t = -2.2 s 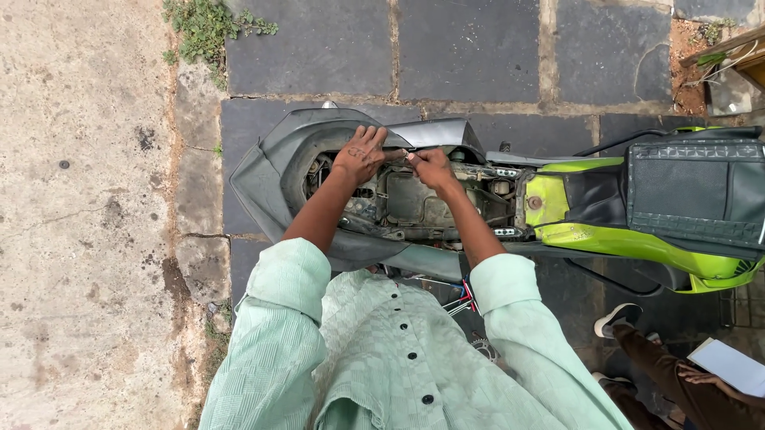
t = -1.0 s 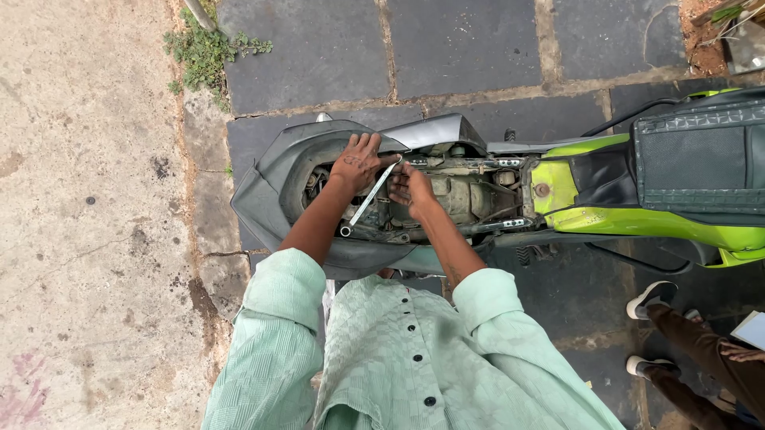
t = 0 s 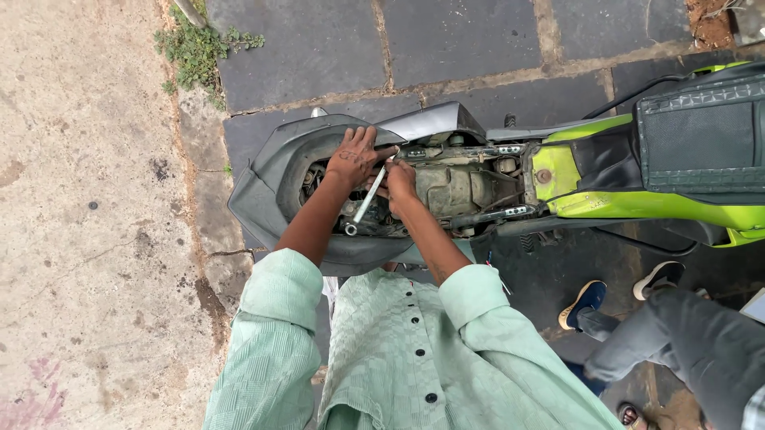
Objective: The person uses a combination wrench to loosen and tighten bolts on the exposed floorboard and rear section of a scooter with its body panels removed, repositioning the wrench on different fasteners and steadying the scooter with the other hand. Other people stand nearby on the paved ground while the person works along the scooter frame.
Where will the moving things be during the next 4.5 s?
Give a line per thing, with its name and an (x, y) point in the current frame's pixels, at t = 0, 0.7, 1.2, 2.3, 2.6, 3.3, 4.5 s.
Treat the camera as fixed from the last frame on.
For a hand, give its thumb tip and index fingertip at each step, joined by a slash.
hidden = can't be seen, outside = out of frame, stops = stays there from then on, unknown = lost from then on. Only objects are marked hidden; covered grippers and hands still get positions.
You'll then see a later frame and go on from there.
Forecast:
silver ring wrench: (373, 190) (371, 186) (394, 191) (413, 184) (413, 173) (420, 171) (383, 209)
left hand: (373, 163)/(394, 150) (369, 159)/(392, 143) (366, 145)/(392, 142) (361, 148)/(386, 143) (356, 150)/(387, 143) (363, 153)/(392, 148) (374, 169)/(389, 165)
right hand: (389, 160)/(382, 161) (383, 157)/(377, 158) (389, 152)/(382, 156) (395, 147)/(391, 148) (392, 152)/(388, 162) (395, 156)/(395, 161) (389, 172)/(381, 174)

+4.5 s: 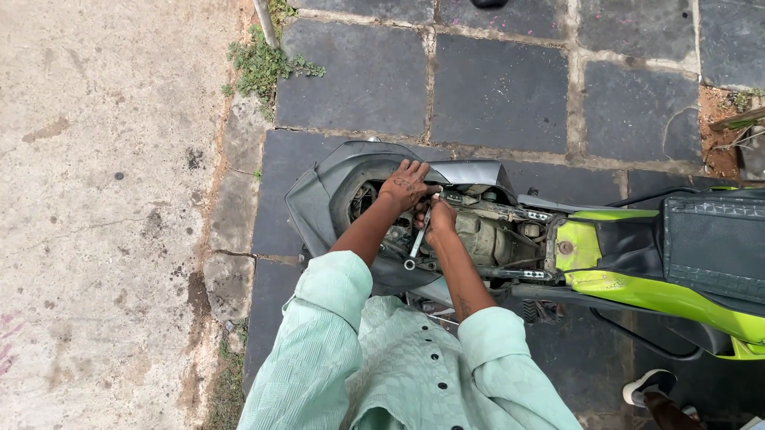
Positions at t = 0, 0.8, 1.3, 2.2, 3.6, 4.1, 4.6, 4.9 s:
silver ring wrench: (422, 231) (429, 230) (419, 220) (455, 254) (401, 288) (452, 230) (454, 223) (462, 222)
left hand: (425, 191)/(439, 190) (417, 189)/(438, 183) (416, 182)/(439, 177) (416, 166)/(433, 167) (445, 205)/(464, 207) (435, 210)/(455, 204) (427, 181)/(461, 157) (438, 181)/(459, 168)
right hand: (435, 196)/(427, 196) (439, 190)/(434, 193) (428, 186)/(420, 186) (429, 230)/(432, 227) (387, 242)/(402, 257) (456, 212)/(457, 216) (461, 206)/(472, 199) (477, 203)/(466, 216)

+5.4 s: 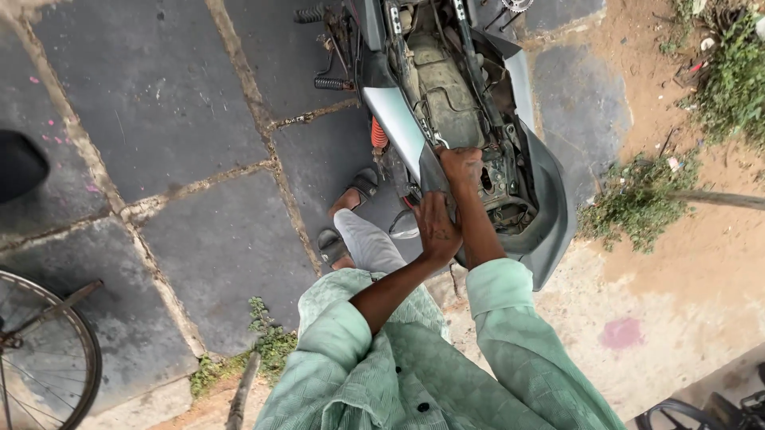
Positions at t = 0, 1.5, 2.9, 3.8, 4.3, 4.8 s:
silver ring wrench: (459, 165) (475, 184) (473, 173) (476, 170) stops
left hand: (456, 209)/(446, 202) (457, 122)/(473, 136) (451, 127)/(457, 131) (447, 125)/(453, 129) (462, 125)/(456, 123) (461, 118)/(455, 117)
right hand: (436, 146)/(444, 160) (481, 159)/(489, 158) (492, 152)/(495, 158) (497, 148)/(495, 155) stops

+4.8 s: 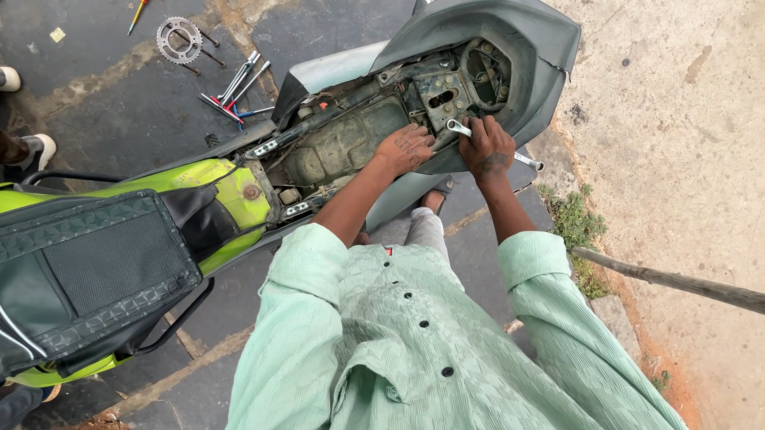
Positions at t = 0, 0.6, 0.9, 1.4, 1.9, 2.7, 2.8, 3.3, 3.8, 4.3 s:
silver ring wrench: (495, 146) (496, 148) (498, 148) (495, 147) (498, 146) (505, 145) (507, 149) (506, 145) (511, 151) (549, 106)
left hand: (418, 154)/(416, 159) (419, 151)/(418, 152) (422, 151)/(421, 150) (421, 149)/(423, 149) (424, 149)/(426, 143) (433, 187)/(414, 161) (435, 188)/(416, 164) (441, 176)/(414, 177) (438, 181)/(413, 189) (443, 178)/(427, 168)
right hand: (463, 119)/(472, 124) (465, 121)/(474, 126) (467, 122)/(476, 126) (465, 122)/(474, 126) (466, 124)/(476, 128) (464, 150)/(470, 143) (461, 159)/(468, 144) (462, 163)/(466, 152) (472, 165)/(469, 153) (563, 79)/(557, 69)

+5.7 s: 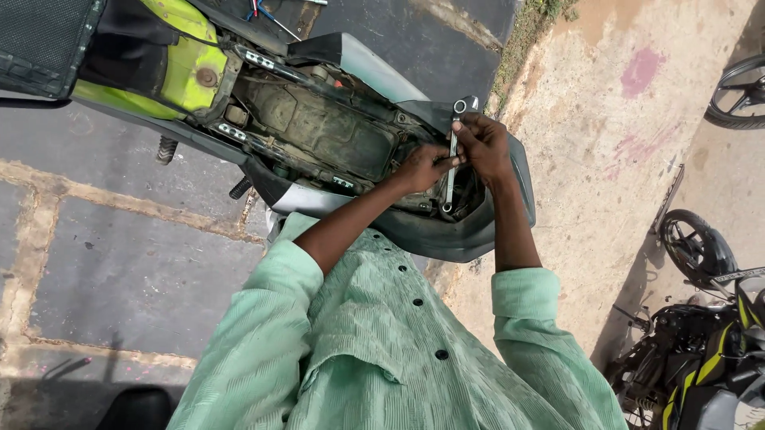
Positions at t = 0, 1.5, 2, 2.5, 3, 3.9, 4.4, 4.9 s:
silver ring wrench: (453, 158) (476, 114) (471, 114) (474, 126) (481, 132) (476, 129) (465, 121) (436, 137)
left hand: (459, 163)/(450, 167) (460, 162)/(455, 159) (455, 161)/(444, 166) (464, 171)/(441, 173) (470, 175)/(453, 176) (469, 173)/(464, 166) (468, 169)/(459, 165) (463, 165)/(449, 163)
right hand: (455, 124)/(452, 121) (488, 78)/(485, 76) (487, 80)/(490, 71) (482, 88)/(480, 84) (489, 95)/(485, 92) (485, 89)/(478, 87) (466, 81)/(457, 78) (400, 107)/(396, 93)

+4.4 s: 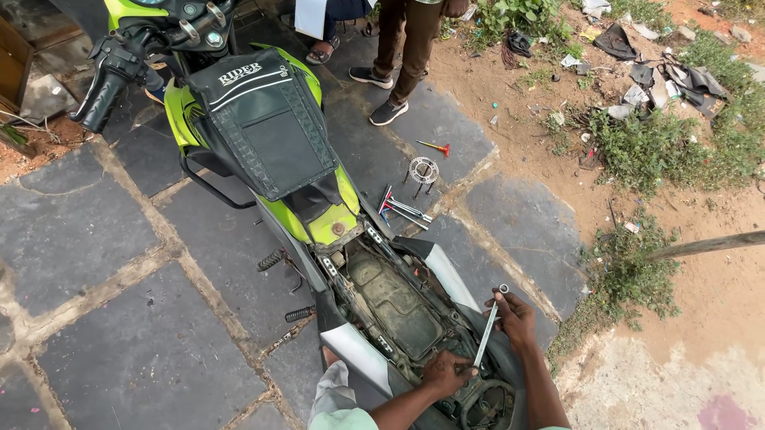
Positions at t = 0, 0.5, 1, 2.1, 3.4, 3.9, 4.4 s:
silver ring wrench: (488, 330) (458, 328) (451, 312) (459, 310) (438, 314) (430, 325) (476, 306)
left hand: (476, 375)/(469, 369) (473, 367)/(462, 360) (472, 354)/(435, 331) (486, 352)/(458, 342) (474, 354)/(452, 337) (460, 360)/(449, 362) (478, 354)/(450, 333)
right hand: (499, 297)/(493, 292) (439, 288)/(441, 279) (433, 278)/(432, 260) (488, 222)/(476, 229) (397, 265)/(390, 277) (410, 301)/(418, 318) (476, 277)/(466, 279)

